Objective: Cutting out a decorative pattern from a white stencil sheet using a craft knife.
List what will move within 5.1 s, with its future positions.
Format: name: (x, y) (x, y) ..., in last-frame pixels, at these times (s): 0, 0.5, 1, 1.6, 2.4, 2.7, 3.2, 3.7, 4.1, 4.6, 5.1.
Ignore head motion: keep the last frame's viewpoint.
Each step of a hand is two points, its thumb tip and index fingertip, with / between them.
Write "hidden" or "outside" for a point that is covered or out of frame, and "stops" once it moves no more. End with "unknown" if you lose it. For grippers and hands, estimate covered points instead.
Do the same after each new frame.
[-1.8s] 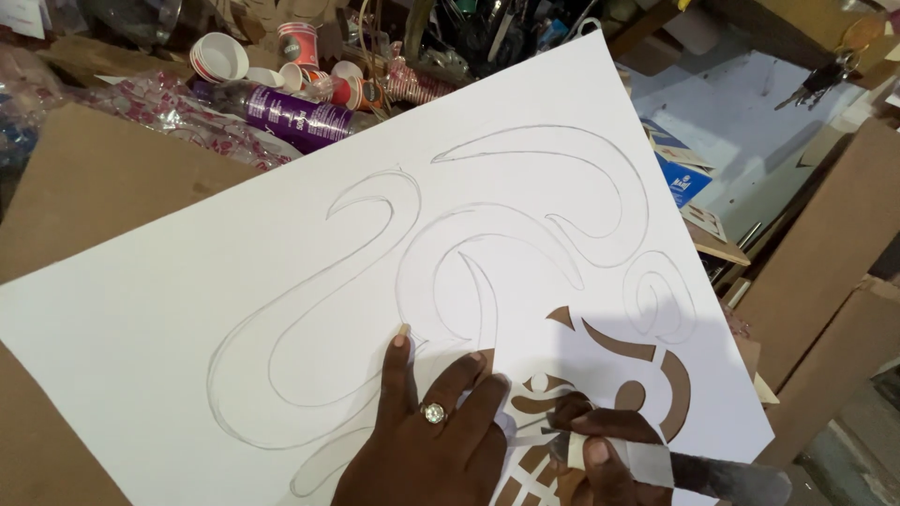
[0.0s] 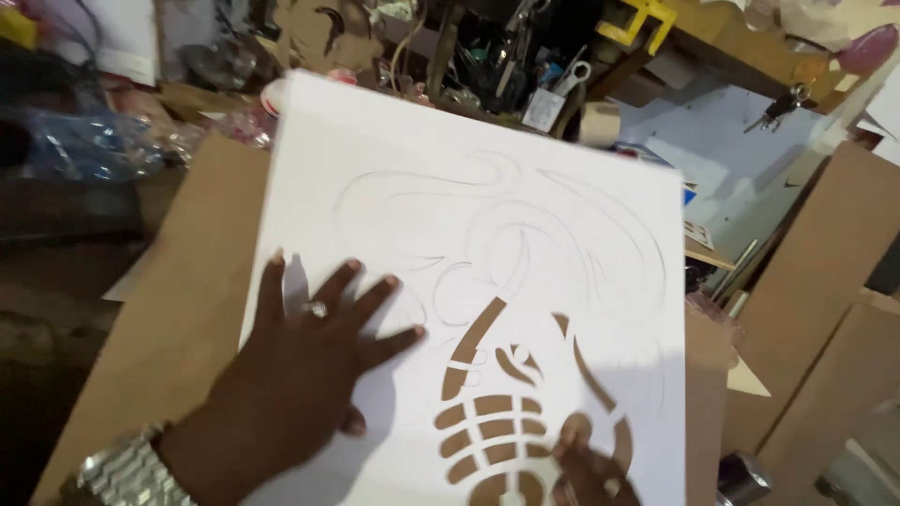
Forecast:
white stencil sheet: (457, 309) (449, 320) (431, 319) (428, 319) (421, 330) (420, 330) (419, 332) (419, 334) (410, 312) (389, 330) (389, 331)
craft knife with taped metal handle: hidden hidden (557, 366) (550, 360) (544, 354) (551, 358) (559, 374) (560, 397) (589, 361) (573, 385) (561, 370)
left hand: (366, 431)/(424, 329) (438, 409)/(405, 318) (428, 404)/(401, 316) (420, 392)/(401, 317) (417, 391)/(398, 322) (416, 393)/(401, 320) (416, 397)/(401, 322) (416, 399)/(400, 323) (416, 441)/(395, 359) (446, 465)/(446, 387) (451, 461)/(452, 376)

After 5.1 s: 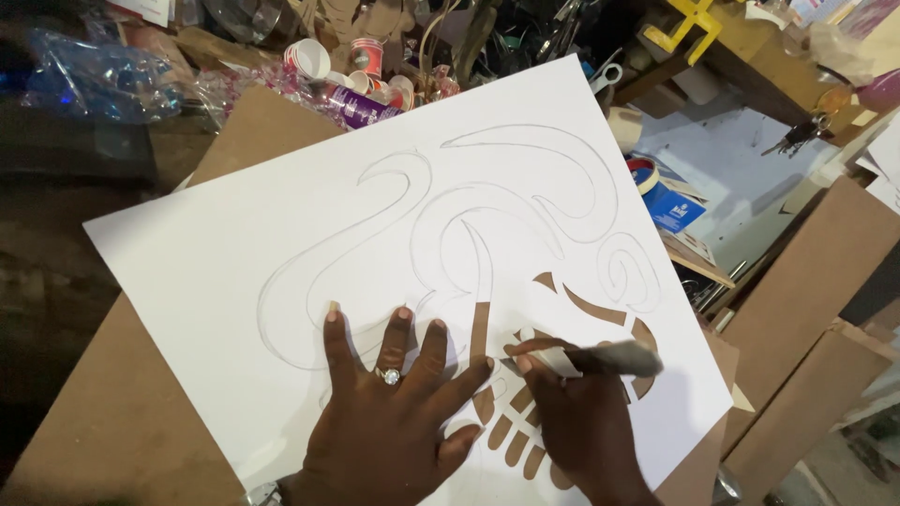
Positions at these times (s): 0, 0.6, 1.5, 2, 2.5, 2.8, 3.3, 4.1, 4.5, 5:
white stencil sheet: (422, 308) (422, 309) (425, 309) (424, 326) (426, 329) (429, 328) (431, 328) (431, 329) (431, 327) (429, 320)
craft knife with taped metal handle: (581, 361) (580, 363) (586, 408) (605, 363) (588, 382) (589, 367) (591, 378) (593, 399) (605, 431) (603, 406)
left hand: (473, 438)/(481, 356) (469, 437)/(485, 352) (473, 439)/(480, 359) (485, 446)/(471, 364) (487, 436)/(486, 360) (490, 435)/(485, 363) (491, 433)/(487, 360) (497, 433)/(488, 351) (495, 387)/(493, 367) (497, 391)/(487, 358)
right hand: (521, 354)/(518, 361) (518, 355)/(513, 360) (531, 374)/(528, 380) (549, 352)/(543, 347) (529, 370)/(526, 370) (533, 362)/(529, 367) (535, 367)/(530, 370) (533, 380)/(532, 375) (544, 400)/(544, 395) (549, 377)/(545, 374)

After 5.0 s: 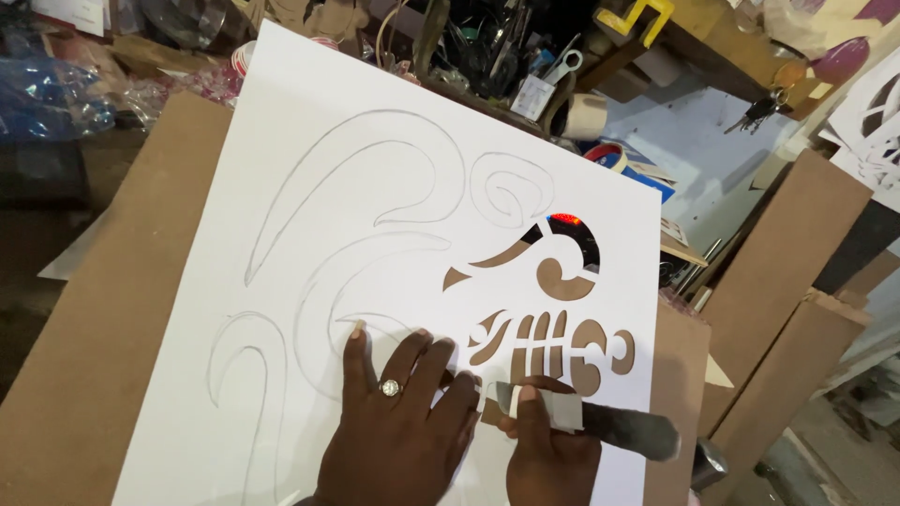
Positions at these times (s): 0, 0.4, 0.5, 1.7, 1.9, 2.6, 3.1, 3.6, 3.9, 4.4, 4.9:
white stencil sheet: (398, 346) (400, 344) (399, 344) (397, 348) (395, 351) (385, 345) stops
craft knife with taped metal handle: (585, 417) (583, 414) (583, 414) (571, 407) (571, 412) (561, 382) (550, 383) (549, 362) (553, 360) (559, 360) (566, 376)
left hand: (473, 417)/(460, 383) (473, 417)/(467, 381) (473, 416)/(467, 381) (469, 418)/(462, 383) (464, 418)/(459, 384) (456, 413)/(457, 381) stops
right hand: (530, 391)/(525, 387) (529, 390)/(523, 386) (529, 390)/(523, 386) (509, 391)/(508, 393) (513, 397)/(513, 394) (503, 387)/(501, 378) (500, 383)/(496, 380) (505, 378)/(503, 374) (505, 375)/(508, 376) (500, 370)/(517, 385) (502, 370)/(510, 377)

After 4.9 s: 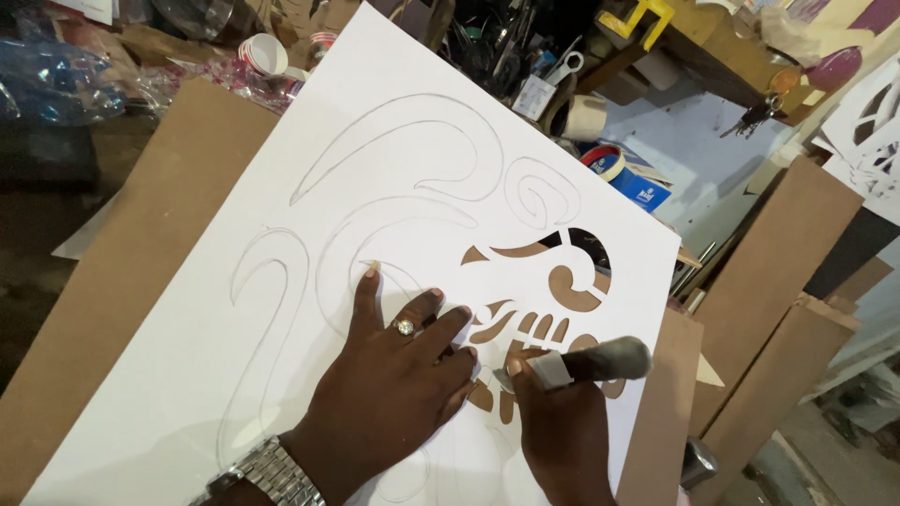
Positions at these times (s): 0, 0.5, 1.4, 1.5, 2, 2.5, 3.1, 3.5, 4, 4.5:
craft knife with taped metal handle: (571, 367) (574, 380) (575, 387) (575, 389) (579, 403) (593, 440) (593, 438) (598, 431) (585, 411) (579, 406)
left hand: (468, 390)/(462, 367) (468, 392)/(462, 367) (469, 393)/(462, 366) (468, 392)/(464, 362) (473, 400)/(481, 357) (499, 407)/(494, 378) (520, 408)/(495, 384) (494, 473)/(484, 437) (478, 442)/(475, 371) (477, 441)/(474, 367)
right hand: (510, 360)/(517, 368) (514, 370)/(512, 383) (516, 374)/(511, 384) (518, 375)/(513, 384) (519, 382)/(518, 380) (535, 405)/(535, 396) (538, 401)/(541, 392) (544, 393)/(548, 386) (529, 383)/(532, 380) (523, 379)/(524, 377)

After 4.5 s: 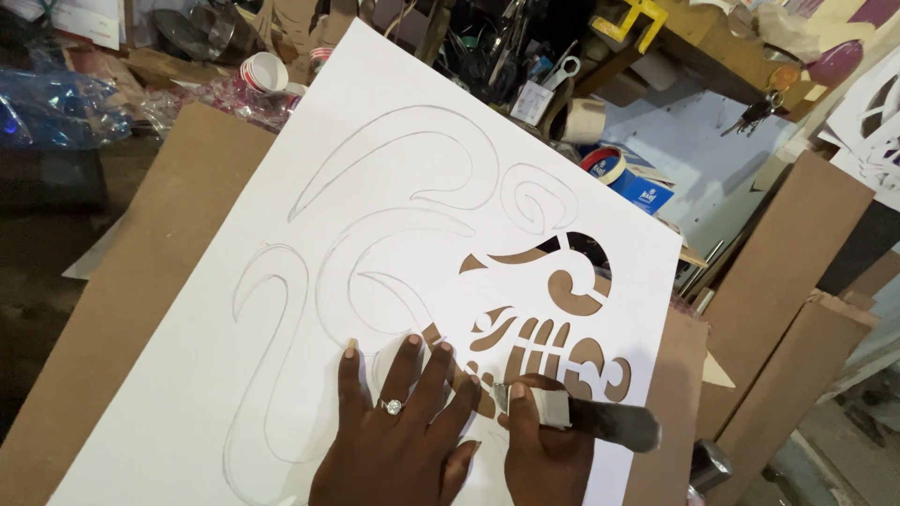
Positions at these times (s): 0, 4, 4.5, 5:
white stencil sheet: (395, 336) (426, 407) (416, 406) (415, 409)
craft knife with taped metal handle: (575, 412) hidden (526, 304) (522, 307)
left hand: (470, 452)/(466, 377) (400, 438)/(427, 357) stops

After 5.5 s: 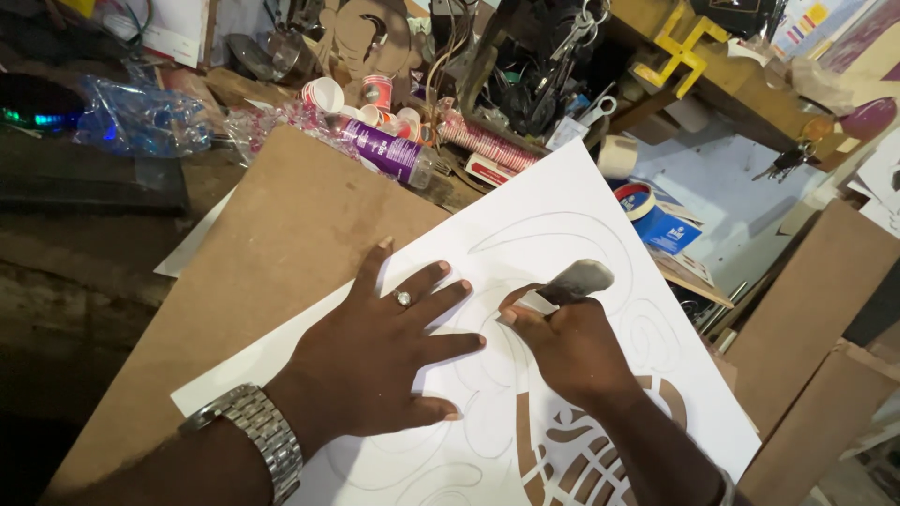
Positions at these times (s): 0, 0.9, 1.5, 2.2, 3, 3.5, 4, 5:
craft knife with taped metal handle: (554, 294) (562, 304) (571, 320) (578, 347) (581, 367) (574, 324) (563, 312) (554, 293)
right hand: (506, 312)/(515, 320) (515, 323)/(526, 353) (514, 344)/(526, 351) (530, 364)/(528, 360) (530, 381)/(534, 396) (522, 329)/(518, 327) (508, 320)/(510, 320) (504, 313)/(511, 312)

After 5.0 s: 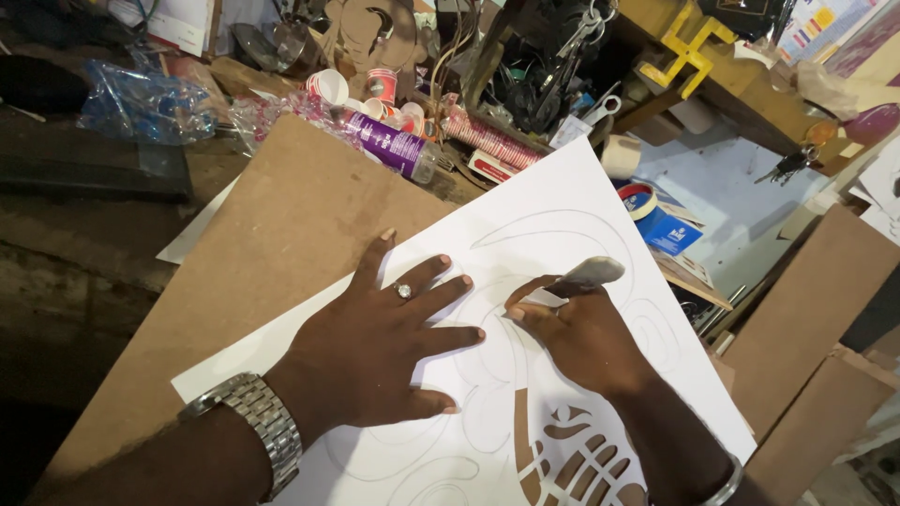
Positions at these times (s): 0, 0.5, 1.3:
craft knife with taped metal handle: (561, 288) (570, 297) (580, 316)
right hand: (510, 307)/(517, 306) (519, 315)/(526, 317) (528, 330)/(536, 357)

